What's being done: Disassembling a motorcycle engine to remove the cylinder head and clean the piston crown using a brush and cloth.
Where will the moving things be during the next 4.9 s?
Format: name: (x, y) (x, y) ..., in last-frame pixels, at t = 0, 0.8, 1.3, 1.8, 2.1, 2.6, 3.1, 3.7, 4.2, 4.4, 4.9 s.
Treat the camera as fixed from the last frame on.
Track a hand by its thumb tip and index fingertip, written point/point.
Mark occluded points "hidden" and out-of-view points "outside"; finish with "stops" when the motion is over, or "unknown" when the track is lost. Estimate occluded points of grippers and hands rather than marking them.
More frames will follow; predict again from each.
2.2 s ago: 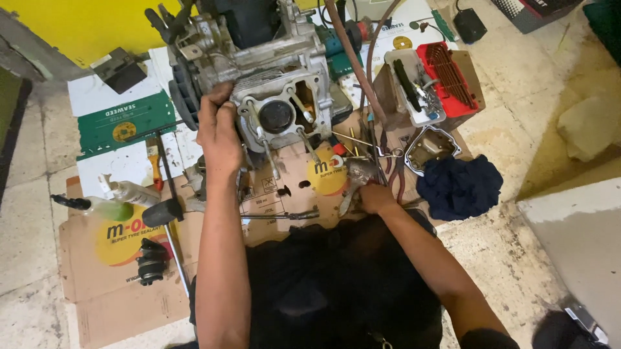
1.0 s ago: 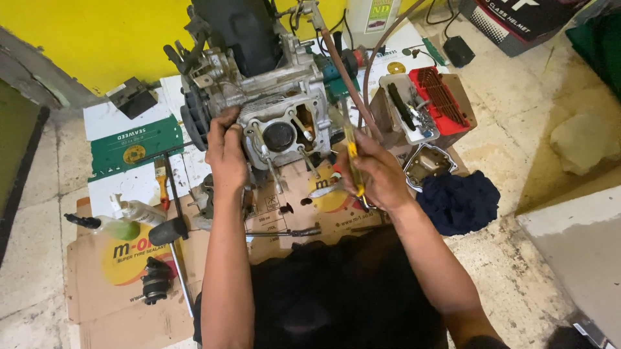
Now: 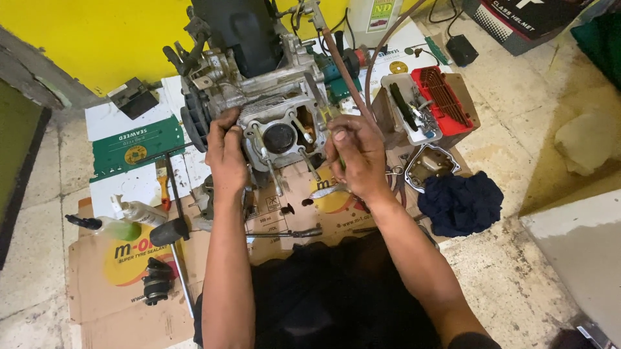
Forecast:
yellow utility knife: (336, 139) (332, 149) (330, 149) (328, 150) (327, 151) (330, 154) (340, 147) (348, 153) (349, 168) (335, 165) (323, 164)
left hand: (232, 123)/(232, 108) (232, 123)/(234, 109) (231, 124)/(233, 110) (230, 124)/(232, 109) (230, 124)/(233, 109) (231, 123)/(233, 108) (231, 124)/(233, 111) (233, 125)/(235, 111) (233, 126)/(235, 110) (258, 151)/(232, 108) (289, 150)/(255, 102)
right hand: (341, 135)/(329, 128) (339, 155)/(337, 149) (337, 155)/(334, 148) (334, 155)/(332, 150) (334, 156)/(333, 152) (335, 160)/(336, 154) (344, 153)/(340, 146) (352, 155)/(356, 126) (354, 170)/(346, 160) (334, 167)/(324, 158) (318, 159)/(306, 148)

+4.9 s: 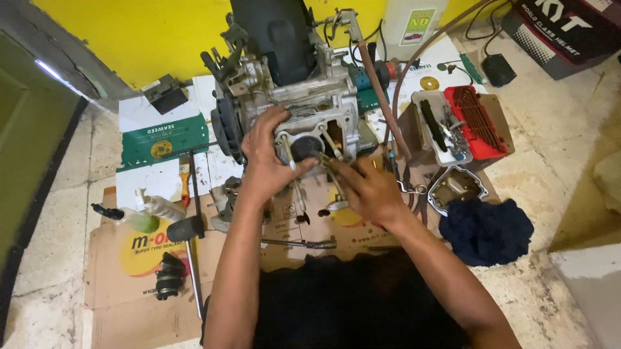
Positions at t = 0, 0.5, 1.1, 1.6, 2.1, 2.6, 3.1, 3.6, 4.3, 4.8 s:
yellow utility knife: (347, 181) (345, 175) (344, 173) (342, 172) (342, 172) (349, 172) (345, 169) stops
right hand: (343, 176)/(332, 163) (345, 179)/(331, 163) (347, 178)/(332, 166) (346, 176)/(327, 159) (343, 175)/(328, 161) (350, 179)/(339, 155) (347, 178)/(341, 159) (349, 177)/(336, 162) (348, 175)/(340, 177) (345, 174)/(339, 180)

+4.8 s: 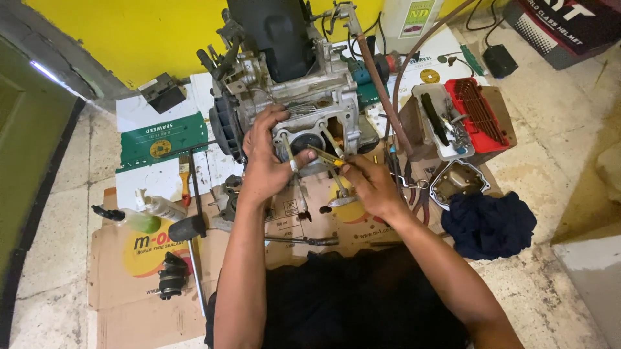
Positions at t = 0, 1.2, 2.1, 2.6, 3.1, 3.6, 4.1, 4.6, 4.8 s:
left hand: (314, 151)/(286, 113) (306, 148)/(286, 112) (295, 150)/(286, 113) (296, 152)/(287, 113) (292, 152)/(285, 114) (294, 153)/(285, 115) (288, 157)/(284, 114) stops
right hand: (347, 171)/(341, 177) (341, 171)/(320, 154) (345, 172)/(320, 157) (341, 171)/(313, 155) (345, 171)/(315, 154) (346, 170)/(318, 151) stops

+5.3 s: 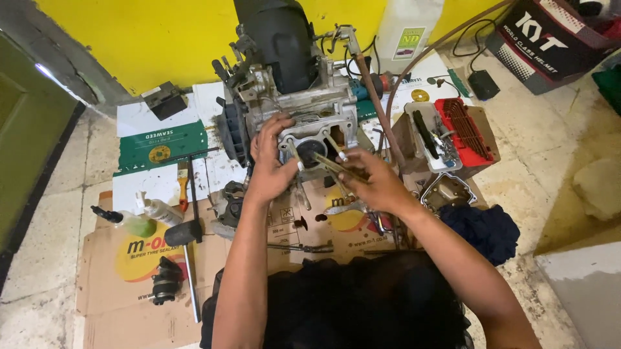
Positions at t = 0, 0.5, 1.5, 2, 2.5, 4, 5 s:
left hand: (293, 160)/(292, 119) (298, 159)/(293, 117) (317, 166)/(292, 121) (316, 163)/(292, 122) stops
right hand: (345, 178)/(339, 158) (353, 179)/(345, 170) (344, 176)/(334, 165) (343, 175)/(332, 164) (339, 176)/(330, 162) (335, 170)/(328, 157) (333, 165)/(327, 153)

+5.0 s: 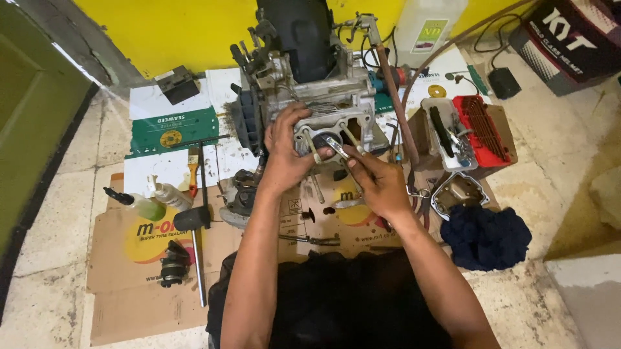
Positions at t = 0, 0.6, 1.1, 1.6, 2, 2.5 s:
left hand: (333, 154)/(308, 113) (322, 161)/(310, 109) (319, 160)/(310, 110) (320, 160)/(310, 110) (320, 158)/(309, 108) (324, 154)/(310, 112)
right hand: (349, 159)/(342, 146) (368, 160)/(347, 148) (363, 170)/(340, 151) (363, 171)/(338, 150) (360, 169)/(342, 150) (368, 168)/(335, 148)

